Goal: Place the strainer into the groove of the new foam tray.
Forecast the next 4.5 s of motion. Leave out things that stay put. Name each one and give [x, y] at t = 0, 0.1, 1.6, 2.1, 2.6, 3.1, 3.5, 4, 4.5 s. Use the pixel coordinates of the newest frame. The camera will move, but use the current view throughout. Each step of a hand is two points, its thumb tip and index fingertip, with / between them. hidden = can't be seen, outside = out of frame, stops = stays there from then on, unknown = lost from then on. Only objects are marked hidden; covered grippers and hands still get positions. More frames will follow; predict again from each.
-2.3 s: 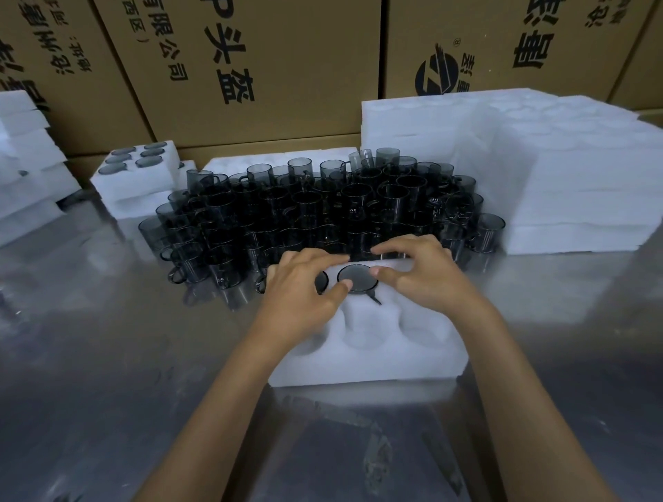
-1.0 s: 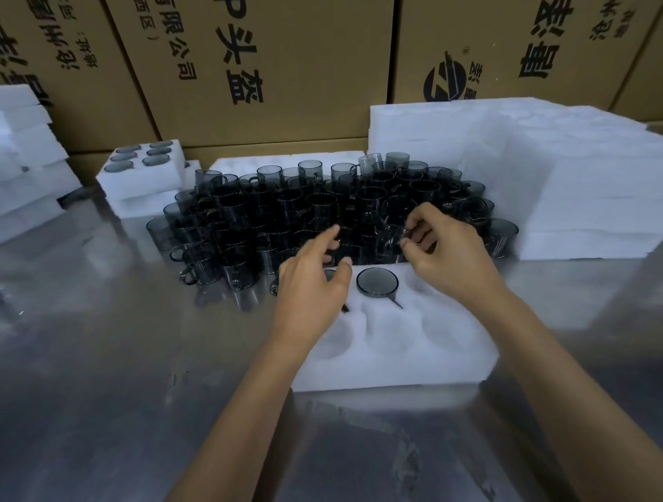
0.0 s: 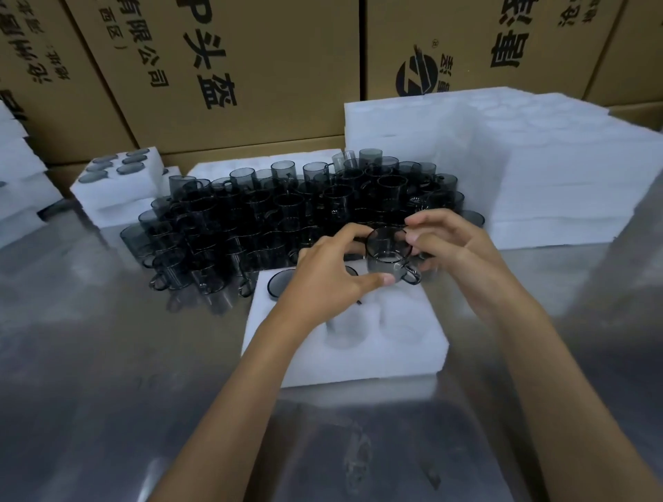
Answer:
smoky glass strainer cup: [387, 255] [389, 262] [388, 275] stops
smoky glass strainer cup: hidden hidden hidden [387, 238] [387, 238] [386, 238] [366, 237] [389, 258] [399, 300]
left hand: [397, 277]/[381, 238] [399, 280]/[382, 246] [375, 270]/[376, 259] [368, 264]/[377, 259] [367, 267]/[377, 260] [365, 268]/[377, 258] [363, 262]/[341, 204] [406, 292]/[369, 227] [410, 332]/[385, 268]
right hand: [408, 236]/[405, 224] [404, 244]/[405, 231] [410, 231]/[394, 230] [381, 255]/[385, 250] [386, 240]/[375, 226] [397, 236]/[393, 252] [393, 233]/[373, 229] [401, 246]/[396, 226] [392, 262]/[402, 278]

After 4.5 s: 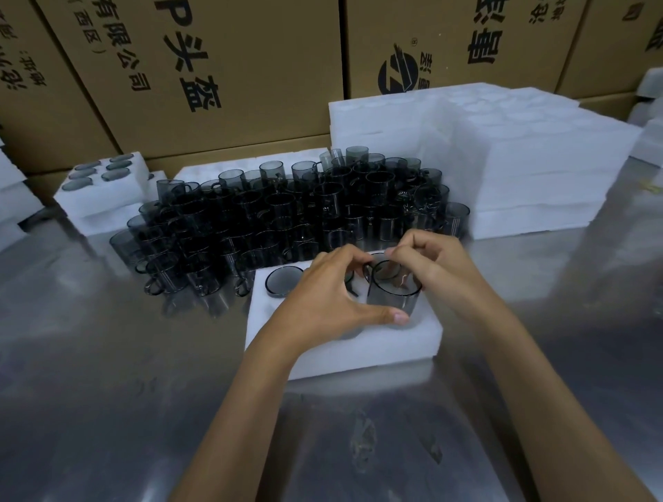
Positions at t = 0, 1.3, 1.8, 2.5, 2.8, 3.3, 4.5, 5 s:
smoky glass strainer cup: [394, 289] [401, 307] [401, 313] [394, 311] stops
smoky glass strainer cup: hidden hidden hidden hidden [334, 205] [315, 229] [343, 303] [341, 309]
left hand: [406, 319]/[378, 260] [397, 304]/[382, 284] [388, 299]/[371, 254] [340, 259]/[339, 250] [316, 249]/[319, 243] [321, 250]/[302, 202] [324, 317]/[318, 264] [320, 303]/[324, 283]
right hand: [385, 253]/[396, 268] [378, 270]/[404, 287] [370, 277]/[393, 275] [364, 225]/[365, 201] [335, 212]/[333, 197] [304, 236]/[325, 223] [349, 322]/[337, 279] [346, 327]/[337, 294]

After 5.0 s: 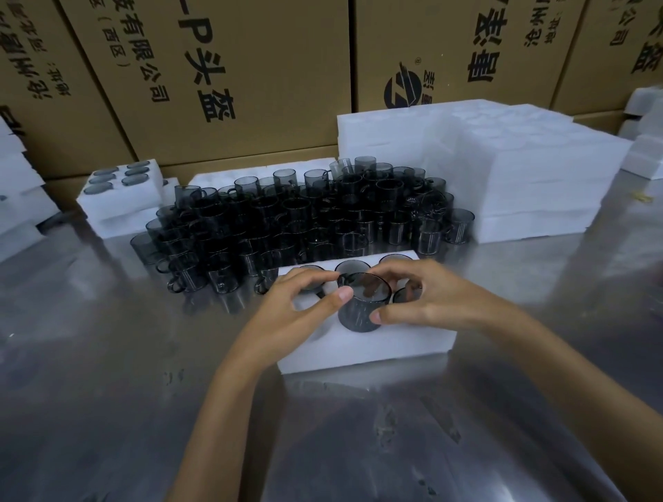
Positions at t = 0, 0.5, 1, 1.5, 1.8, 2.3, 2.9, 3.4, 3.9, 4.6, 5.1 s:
smoky glass strainer cup: hidden hidden hidden hidden hidden hidden hidden [261, 262] [260, 262] [317, 257] [314, 297]
left hand: [346, 294]/[346, 278] [343, 290]/[346, 291] [348, 287]/[350, 274] [357, 316]/[357, 283] [347, 305]/[349, 275] [346, 301]/[329, 252] [345, 299]/[310, 255] [272, 269]/[281, 258] [270, 273]/[266, 272] [312, 274]/[291, 226] [297, 270]/[303, 272]
right hand: [368, 317]/[359, 288] [363, 312]/[349, 280] [373, 282]/[351, 279] [365, 309]/[351, 286] [372, 293]/[356, 278] [371, 297]/[371, 246] [367, 298]/[361, 252] [369, 283]/[369, 251] [370, 282]/[369, 252] [324, 268]/[314, 221] [283, 327]/[320, 287]

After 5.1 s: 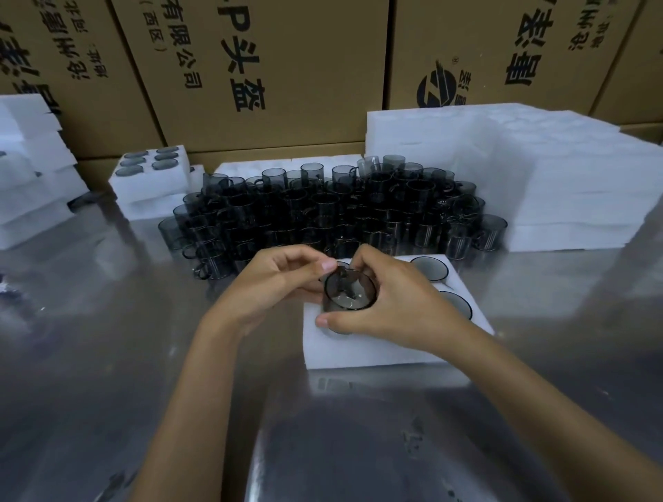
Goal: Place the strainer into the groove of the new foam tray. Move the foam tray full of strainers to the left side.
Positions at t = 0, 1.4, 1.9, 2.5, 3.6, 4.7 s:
white six-hole foam tray: [394, 313] [394, 313] [394, 313] [394, 313] [391, 310] [137, 131]
smoky glass strainer cup: [429, 269] [429, 269] [429, 269] [429, 269] [429, 269] [167, 90]
smoky glass strainer cup: [452, 307] [452, 307] [452, 307] [452, 307] [452, 307] [158, 105]
smoky glass strainer cup: [394, 313] [394, 313] [394, 313] [394, 313] [394, 313] [110, 105]
smoky glass strainer cup: [349, 295] [337, 311] [338, 313] [339, 317] [340, 314] [92, 126]
left hand: [332, 266]/[336, 268] [326, 300]/[324, 280] [328, 311]/[322, 278] [329, 318]/[320, 280] [335, 310]/[329, 302] [133, 121]/[101, 166]
right hand: [317, 323]/[354, 285] [344, 282]/[339, 298] [343, 295]/[349, 294] [345, 306]/[351, 250] [349, 288]/[362, 257] [349, 245]/[350, 225]

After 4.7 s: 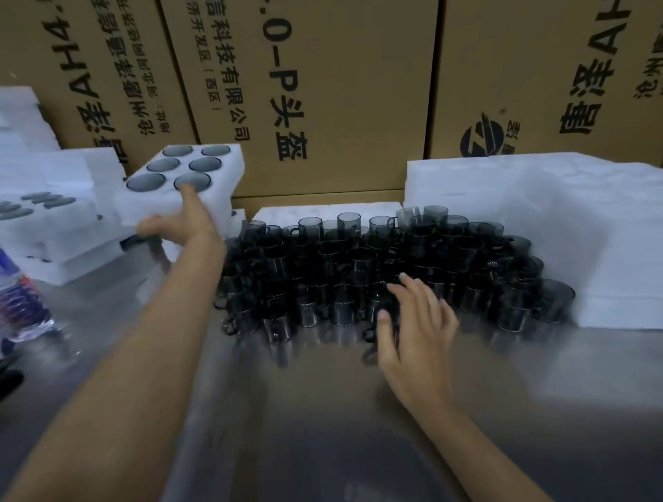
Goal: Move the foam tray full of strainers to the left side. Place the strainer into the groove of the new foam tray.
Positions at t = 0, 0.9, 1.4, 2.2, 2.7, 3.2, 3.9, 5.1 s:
white six-hole foam tray: [184, 186] [194, 201] stops
smoky glass strainer cup: [215, 150] [209, 179] stops
smoky glass strainer cup: [205, 165] [209, 184] stops
smoky glass strainer cup: [163, 165] [175, 189] stops
smoky glass strainer cup: [145, 183] [172, 196] stops
white six-hole foam tray: [627, 207] [627, 207] [627, 207] [570, 269] [479, 420] [462, 426] stops
smoky glass strainer cup: hidden hidden hidden hidden [390, 319] [380, 313] [374, 299] [388, 346]
left hand: [182, 178]/[149, 218] [232, 220]/[218, 220] [413, 313]/[409, 291] [369, 317]/[381, 310] [352, 316]/[366, 311] [354, 323]/[364, 321] [379, 322]/[367, 268] [398, 375]/[391, 315]
right hand: [386, 312]/[387, 289] [378, 319]/[376, 300] [474, 268]/[485, 237] [455, 308]/[468, 263] [368, 485]/[375, 439] [387, 310]/[382, 310] [399, 312]/[376, 300] [407, 333]/[402, 331]

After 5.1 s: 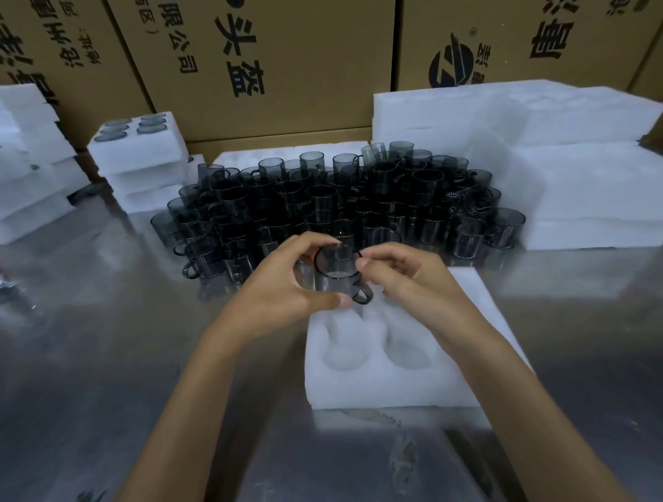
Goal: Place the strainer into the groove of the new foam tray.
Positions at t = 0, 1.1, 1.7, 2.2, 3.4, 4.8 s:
smoky glass strainer cup: [339, 272] [344, 291] [319, 288] stops
smoky glass strainer cup: [377, 240] [377, 240] [377, 244] [392, 215] [370, 280] [370, 288]
left hand: [351, 299]/[344, 244] [344, 288]/[347, 261] [300, 276]/[324, 258] [313, 271]/[327, 252] [370, 302]/[357, 263] [370, 292]/[366, 264]
right hand: [358, 259]/[354, 258] [355, 289]/[358, 275] [399, 252]/[384, 244] [402, 242]/[401, 232] [385, 261]/[382, 260] [468, 258]/[479, 230]

